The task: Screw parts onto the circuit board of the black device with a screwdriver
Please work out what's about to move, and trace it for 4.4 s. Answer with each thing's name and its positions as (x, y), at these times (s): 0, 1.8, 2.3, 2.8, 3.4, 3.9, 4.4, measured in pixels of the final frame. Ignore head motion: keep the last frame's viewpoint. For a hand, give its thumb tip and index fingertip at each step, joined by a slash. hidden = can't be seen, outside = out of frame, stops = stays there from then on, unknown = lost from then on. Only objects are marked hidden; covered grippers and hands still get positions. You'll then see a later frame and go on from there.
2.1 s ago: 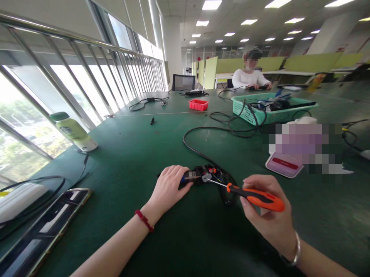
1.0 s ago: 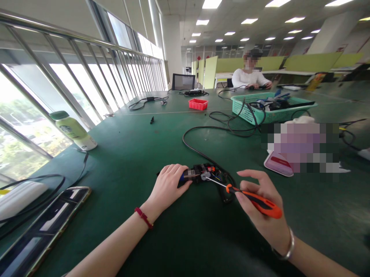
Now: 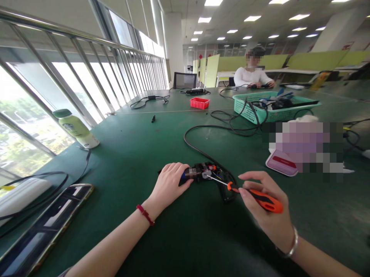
orange and black screwdriver: (247, 194) (245, 190) (244, 192) (246, 189) (246, 190) (251, 199) (255, 191)
right hand: (239, 190)/(242, 181) (240, 190)/(236, 191) (239, 192)/(237, 191) (241, 186)/(243, 176) (242, 187)/(244, 179) (243, 193)/(244, 198) (249, 184)/(248, 190)

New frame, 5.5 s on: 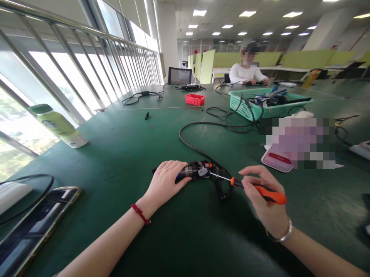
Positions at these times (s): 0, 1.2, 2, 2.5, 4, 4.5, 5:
right hand: (242, 182)/(244, 175) (239, 181)/(241, 172) (240, 182)/(246, 167) (241, 183)/(244, 171) (240, 183)/(242, 175) stops

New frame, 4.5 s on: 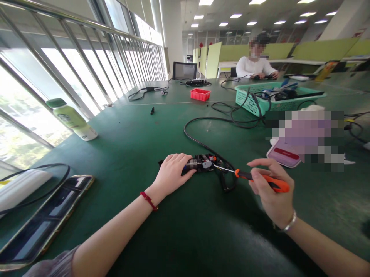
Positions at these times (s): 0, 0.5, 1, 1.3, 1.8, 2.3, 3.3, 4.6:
orange and black screwdriver: (254, 178) (255, 179) (255, 178) (254, 180) (254, 182) (253, 175) (221, 208) (225, 188)
black corded device with exposed circuit board: (202, 163) (202, 164) (202, 163) (202, 163) (202, 163) (202, 163) (155, 151) (121, 144)
left hand: (195, 170)/(193, 161) (195, 170)/(193, 161) (195, 170)/(194, 161) (195, 170)/(193, 161) (195, 170)/(194, 161) (195, 170)/(193, 153) (151, 159)/(142, 155) (113, 153)/(107, 149)
right hand: (250, 173)/(251, 168) (247, 174)/(249, 167) (247, 174)/(250, 167) (247, 174)/(256, 160) (246, 177)/(256, 158) (246, 179)/(258, 159) (218, 218)/(209, 209) (219, 197)/(211, 183)

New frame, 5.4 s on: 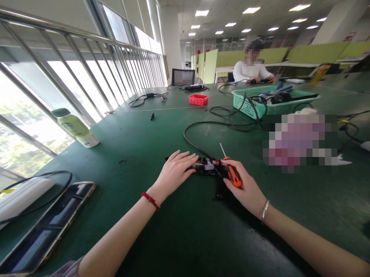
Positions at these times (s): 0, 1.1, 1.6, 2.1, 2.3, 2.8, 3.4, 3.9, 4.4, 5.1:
orange and black screwdriver: (230, 168) (229, 169) (226, 172) (224, 176) (224, 175) (224, 176) (223, 179) (222, 178) (223, 177) (226, 173)
tiny dark screw: (123, 161) hidden hidden hidden (196, 190) (202, 170) (202, 171) hidden hidden hidden
left hand: (195, 169)/(199, 158) (141, 173)/(142, 180) (184, 196)/(194, 198) (192, 189)/(195, 189) (196, 190)/(198, 190) (198, 174)/(202, 172) (198, 173)/(203, 172) (198, 177)/(203, 171) (209, 176)/(210, 176) (207, 175)/(208, 176)
right hand: (227, 180)/(224, 165) (227, 181)/(222, 168) (224, 185)/(218, 171) (224, 188)/(215, 176) (224, 187)/(216, 176) (224, 187)/(215, 175) (223, 189)/(214, 178) (223, 192)/(215, 175) (227, 190)/(216, 173) (224, 189)/(221, 164)

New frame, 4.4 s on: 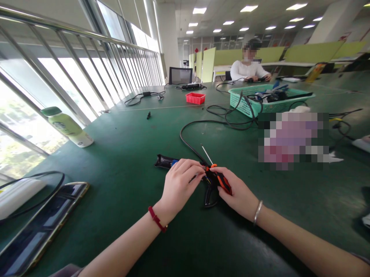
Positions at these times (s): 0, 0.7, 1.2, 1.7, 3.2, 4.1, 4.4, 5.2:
orange and black screwdriver: (218, 175) (221, 172) (246, 179) (244, 189) (240, 178) (241, 181) (240, 188) (241, 187)
left hand: (203, 175)/(204, 175) (202, 174)/(202, 175) (192, 173)/(196, 163) (184, 176)/(178, 168) (187, 174)/(180, 169) stops
right hand: (221, 189)/(211, 172) (218, 188)/(216, 163) (238, 183)/(231, 173) (240, 186)/(239, 186) (236, 186)/(247, 163) (236, 187)/(241, 170) (235, 187)/(236, 177) (232, 183)/(231, 178)

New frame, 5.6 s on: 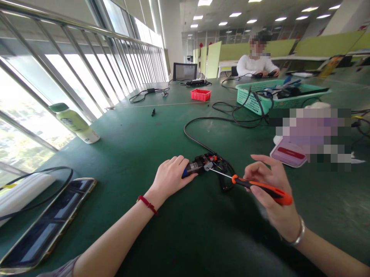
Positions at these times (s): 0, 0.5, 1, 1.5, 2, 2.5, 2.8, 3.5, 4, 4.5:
orange and black screwdriver: (254, 187) (255, 178) (255, 181) (254, 184) (255, 191) (253, 188) (253, 187) (245, 182) stops
left hand: (195, 173)/(187, 167) (191, 173)/(188, 166) (192, 174)/(188, 166) (191, 173)/(188, 165) (189, 173)/(189, 165) (189, 173)/(188, 165) (188, 173)/(189, 164) (187, 165)/(191, 152) stops
right hand: (247, 183)/(253, 161) (247, 183)/(264, 156) (249, 185)/(262, 163) (249, 191)/(265, 165) (250, 189)/(253, 174) (247, 184)/(249, 172) (251, 181)/(253, 162) (240, 182)/(239, 170) (244, 183)/(244, 169) (243, 183)/(247, 169)

